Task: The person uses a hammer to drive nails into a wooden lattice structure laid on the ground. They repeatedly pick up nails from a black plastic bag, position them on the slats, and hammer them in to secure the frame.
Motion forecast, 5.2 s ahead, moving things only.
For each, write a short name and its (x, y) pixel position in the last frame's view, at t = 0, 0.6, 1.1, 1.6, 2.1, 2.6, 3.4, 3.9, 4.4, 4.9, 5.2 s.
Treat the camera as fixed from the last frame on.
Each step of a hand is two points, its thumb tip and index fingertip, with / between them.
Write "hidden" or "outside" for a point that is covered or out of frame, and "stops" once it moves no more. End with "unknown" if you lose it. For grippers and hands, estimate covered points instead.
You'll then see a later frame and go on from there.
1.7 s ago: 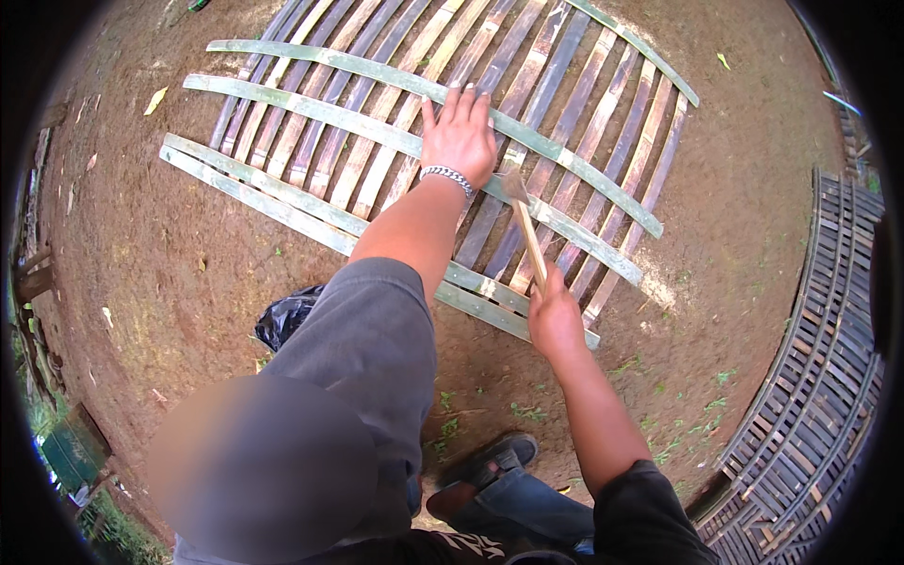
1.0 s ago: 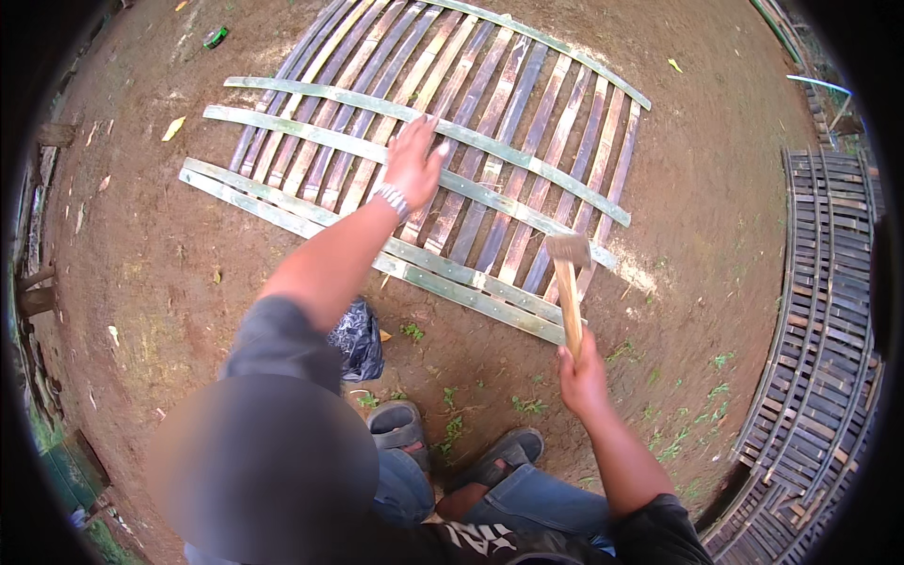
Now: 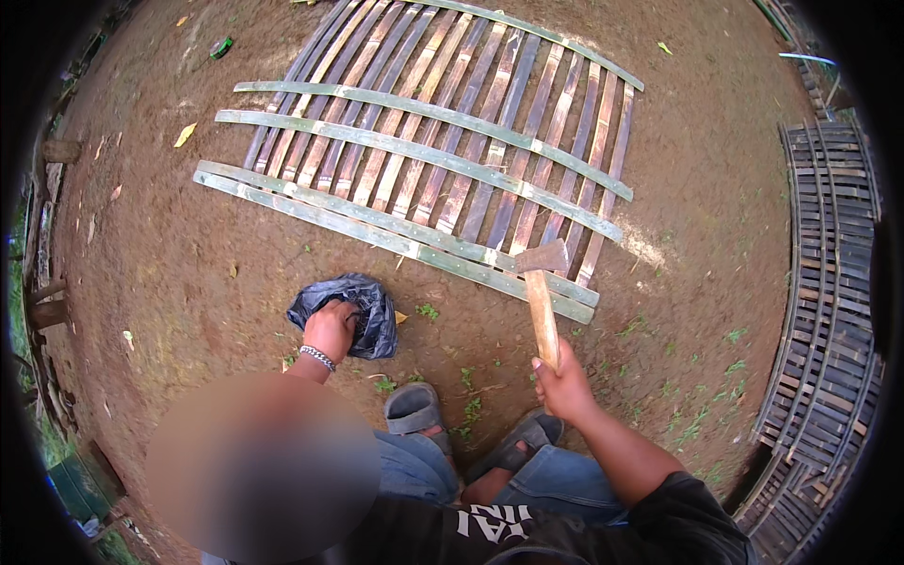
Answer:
hatchet with wooden handle: (540, 301) (550, 292) (543, 307) (551, 266) (540, 213) (540, 206) (549, 206) (542, 211) (572, 199) (650, 238) (574, 204)
small metal nail: hidden (491, 205) (513, 182) (516, 183) (513, 185) (514, 185) hidden hidden hidden hidden hidden
left hand: (350, 318)/(352, 311) (498, 211)/(492, 207) (511, 187)/(510, 183) (515, 188)/(511, 185) (512, 189)/(511, 186) (513, 190)/(512, 188) (485, 130)/(468, 103) (490, 134)/(478, 108) stops
right hand: (532, 363)/(541, 338) (534, 350)/(546, 325) (521, 363)/(533, 344) (530, 323)/(544, 301) (547, 268)/(558, 240) (550, 262)/(560, 235) (554, 262)/(567, 234) (554, 262)/(562, 233) (558, 256)/(576, 230) (563, 250)/(577, 227) (558, 263)/(577, 238)

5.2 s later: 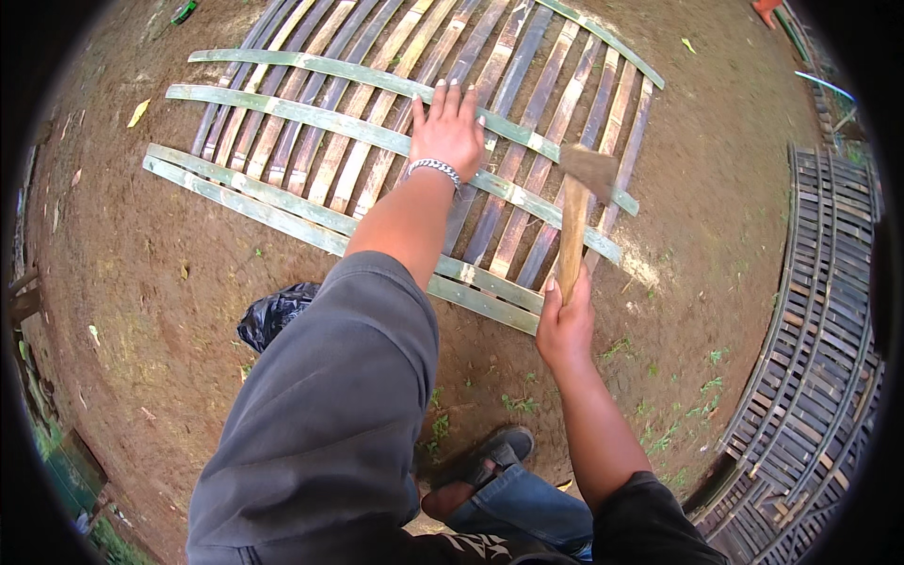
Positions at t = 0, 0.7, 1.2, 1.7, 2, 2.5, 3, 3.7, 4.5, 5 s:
hatchet with wooden handle: (575, 219) (527, 341) (508, 321) (500, 324) (460, 278) (518, 290) (536, 296) (524, 309) (568, 318) (546, 317)
small metal nail: hidden hidden hidden hidden (408, 339) (453, 335) (471, 340) (457, 340) (520, 208) (526, 193)
left hand: (478, 122)/(468, 89) (302, 332)/(299, 323) (312, 322)/(312, 311) (303, 326)/(299, 319) (401, 345)/(398, 319) (454, 338)/(448, 309) (467, 344)/(469, 334) (456, 345)/(459, 340) (523, 218)/(515, 219) (525, 196)/(520, 194)
right hand: (549, 286)/(574, 258) (521, 391)/(534, 367) (502, 391)/(514, 362) (489, 392)/(502, 359) (420, 365)/(445, 322) (452, 350)/(487, 318) (471, 354)/(507, 322) (472, 372)/(504, 333) (509, 363)/(538, 338) (500, 368)/(526, 342)

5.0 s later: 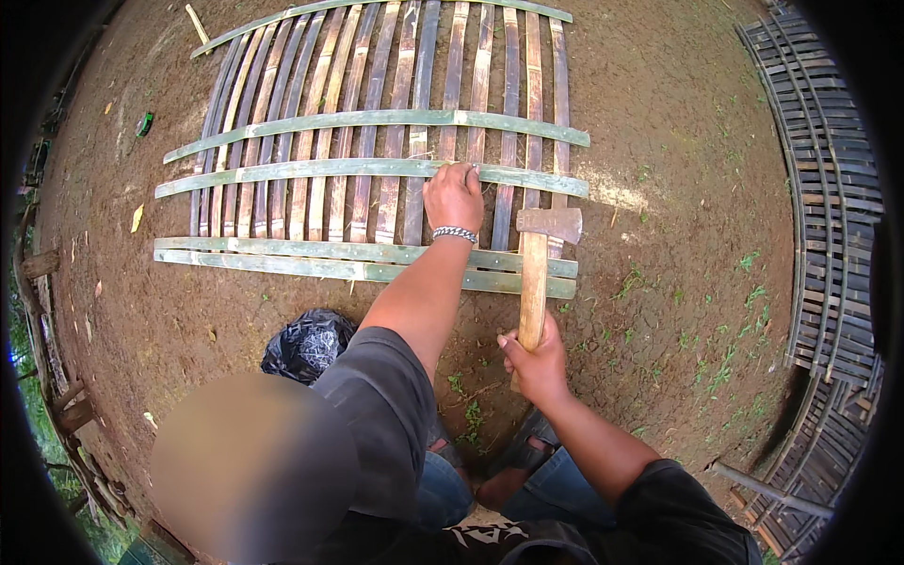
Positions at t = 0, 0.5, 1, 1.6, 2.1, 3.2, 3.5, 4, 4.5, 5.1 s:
hatchet with wooden handle: (534, 275) (519, 215) (510, 195) (506, 196) (522, 198) (540, 184) (509, 202) (503, 211) (584, 221) (593, 236)
left hand: (474, 171)/(470, 171) (477, 174)/(472, 176) (475, 175)/(472, 178) (475, 176)/(474, 179) (437, 128)/(425, 116) (443, 129)/(438, 117) (444, 126)/(439, 114) (443, 126)/(438, 115) (503, 215)/(500, 204) (550, 267)/(545, 249)
right hand: (502, 339)/(524, 307) (529, 274)/(540, 240) (523, 255)/(530, 220) (529, 254)/(535, 217) (534, 260)/(543, 220) (541, 251)/(554, 215) (532, 250)/(545, 218) (532, 267)/(533, 231) (550, 284)/(563, 275) (557, 290)/(571, 275)

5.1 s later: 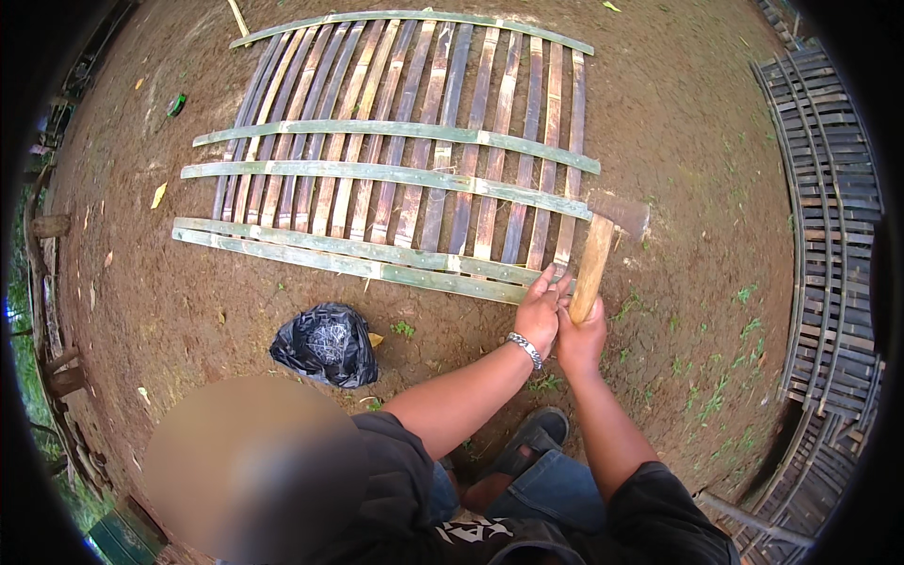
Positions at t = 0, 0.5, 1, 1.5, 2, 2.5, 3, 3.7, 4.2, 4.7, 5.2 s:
hatchet with wooden handle: (596, 257) (571, 239) (595, 248) (564, 263) (550, 223) (553, 218) (552, 220) (567, 230) (548, 232) (548, 230) (567, 221)
small metal nail: hidden (557, 304) (530, 226) (520, 192) (523, 196) (525, 196) (525, 197) hidden hidden hidden hidden
left hand: (554, 284)/(551, 267) (551, 310)/(559, 300) (530, 234)/(528, 231) (520, 194)/(514, 194) (521, 198)/(517, 198) (520, 199)/(517, 199) (521, 200)/(517, 199) (504, 145)/(492, 119) unknown
right hand: (559, 305)/(573, 292) (561, 307)/(569, 290) (570, 312)/(584, 302) (547, 329)/(557, 312) (556, 278)/(566, 250) (558, 274)/(569, 245) (559, 275)/(569, 247) (569, 283)/(581, 257) (566, 284)/(574, 254) (565, 285)/(570, 255) (569, 279)/(580, 244)

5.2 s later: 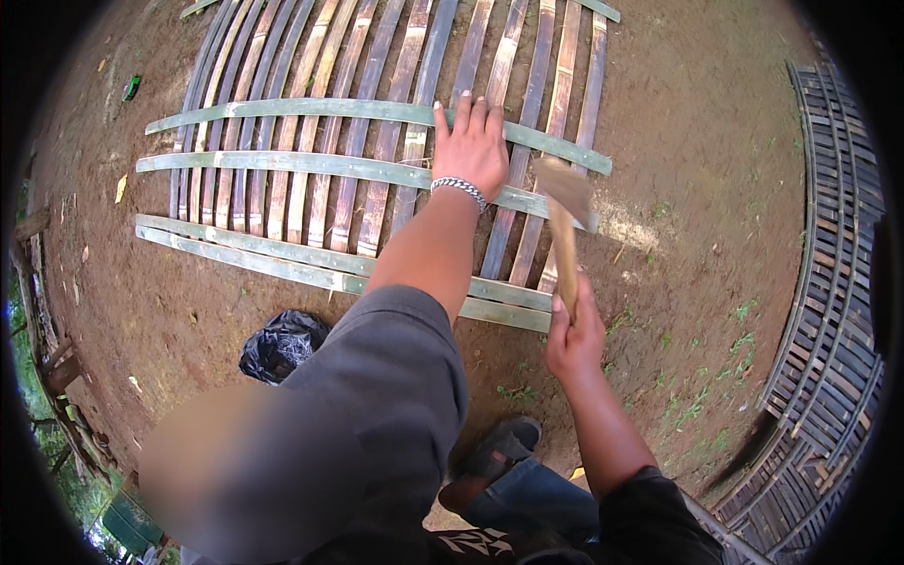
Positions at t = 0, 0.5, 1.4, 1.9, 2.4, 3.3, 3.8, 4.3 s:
hatchet with wooden handle: (564, 236) (548, 244) (556, 241) (575, 254) (563, 234) (577, 311) (563, 285) (526, 295)
left hand: (499, 132)/(493, 105) (499, 132)/(491, 105) (497, 130)/(490, 103) (497, 129)/(491, 101) (494, 129)/(488, 101) (299, 348)/(298, 344) (296, 351)/(298, 345) (413, 357)/(415, 329)
right hand: (557, 304)/(575, 268) (551, 302)/(567, 269) (556, 296)/(570, 260) (556, 295)/(572, 260) (555, 293)/(570, 258) (567, 367)/(578, 340) (548, 343)/(565, 314) (478, 362)/(511, 318)

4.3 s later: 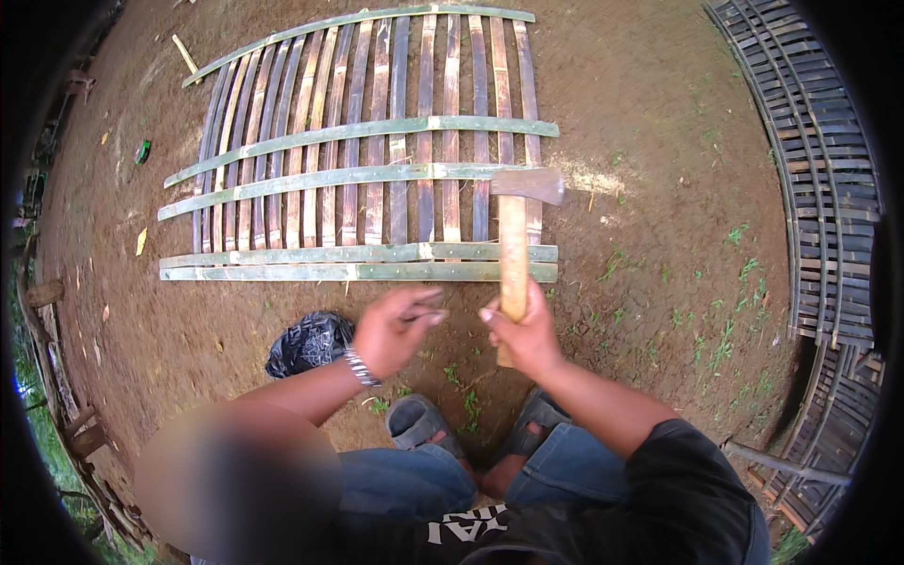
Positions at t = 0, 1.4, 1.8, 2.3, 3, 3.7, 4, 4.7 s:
hatchet with wooden handle: (513, 243) (574, 230) (561, 236) (540, 218) (535, 209) (551, 205) (562, 197) (520, 122)
small metal nail: (434, 312) (502, 172) (505, 173) stops
left hand: (425, 317)/(422, 289) (500, 174)/(497, 173) (501, 177)/(501, 174) stops
right hand: (485, 312)/(507, 271) (540, 284)/(561, 254) (533, 291)/(549, 263) (532, 267)/(548, 241) (546, 260)/(554, 233) (555, 250)/(565, 223) (554, 240)/(567, 221) (515, 173)/(529, 147)

